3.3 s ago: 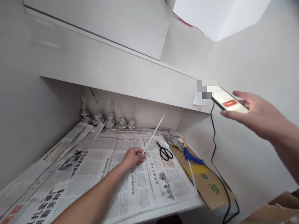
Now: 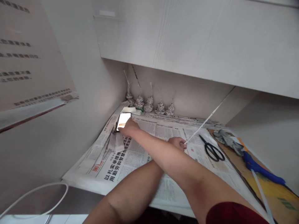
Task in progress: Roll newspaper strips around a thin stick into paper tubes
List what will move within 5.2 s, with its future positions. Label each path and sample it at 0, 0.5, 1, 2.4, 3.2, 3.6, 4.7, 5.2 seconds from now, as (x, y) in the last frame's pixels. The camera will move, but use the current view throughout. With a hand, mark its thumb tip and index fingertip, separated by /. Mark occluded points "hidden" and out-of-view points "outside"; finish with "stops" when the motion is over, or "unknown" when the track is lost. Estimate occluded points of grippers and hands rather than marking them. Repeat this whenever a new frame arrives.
thin stick rolled in newspaper: (208, 118) (204, 119) (224, 122) (229, 148) (206, 168) (205, 166) (209, 178) (206, 178)
left hand: (185, 147)/(185, 143) (183, 142)/(186, 142) (188, 149)/(189, 145) (157, 133)/(160, 132) (175, 127)/(177, 128) (173, 125)/(175, 127) (176, 128)/(179, 130) (177, 128)/(180, 131)
right hand: (116, 130)/(129, 120) (182, 127)/(177, 132) (196, 141)/(189, 140) (199, 141)/(190, 136) (209, 191)/(201, 181) (222, 194)/(218, 190) (211, 182)/(209, 186) (202, 176)/(204, 182)

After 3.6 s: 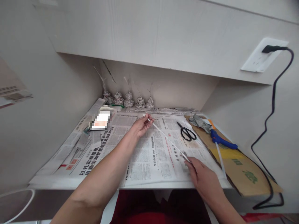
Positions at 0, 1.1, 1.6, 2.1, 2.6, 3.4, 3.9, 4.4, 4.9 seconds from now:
thin stick rolled in newspaper: (175, 145) (177, 153) (175, 154) (176, 156) (177, 161) (178, 158) (179, 163) stops
left hand: (148, 115)/(149, 116) (151, 116)/(153, 118) (152, 117)/(154, 119) (154, 118)/(156, 120) (156, 119)/(158, 122) (159, 121)/(162, 124) stops
right hand: (187, 164)/(186, 162) (177, 156)/(177, 160) (170, 153)/(173, 158) (167, 143)/(167, 150) (167, 139)/(167, 146) (166, 138)/(166, 144) (165, 135)/(164, 141) (164, 136)/(164, 142) (163, 134)/(163, 140)

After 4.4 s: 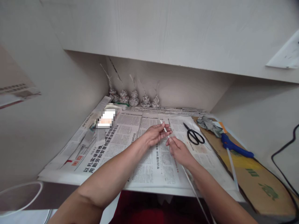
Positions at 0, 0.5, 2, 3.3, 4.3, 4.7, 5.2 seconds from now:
left hand: (164, 123)/(168, 126) (165, 124)/(168, 126) (165, 124)/(167, 126) (160, 121)/(163, 123) (156, 118)/(159, 120) (161, 121)/(164, 123) (163, 123)/(165, 126)

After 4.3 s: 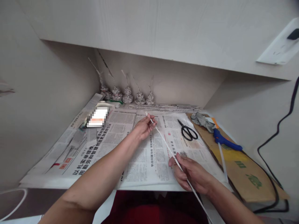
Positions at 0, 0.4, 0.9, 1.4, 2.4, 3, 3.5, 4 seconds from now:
left hand: (150, 115)/(153, 117) (155, 119)/(158, 121) (157, 120)/(159, 123) stops
right hand: (176, 152)/(170, 163) (166, 137)/(164, 144) (161, 134)/(159, 141) (160, 134)/(161, 141) (161, 132)/(161, 139) stops

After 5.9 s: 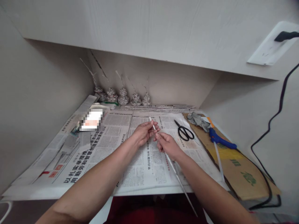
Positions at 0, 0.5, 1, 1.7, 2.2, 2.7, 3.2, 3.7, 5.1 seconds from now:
thin stick rolled in newspaper: (172, 166) (175, 167) (176, 168) (176, 167) (177, 167) (174, 165) (177, 166) (179, 167) (174, 164)

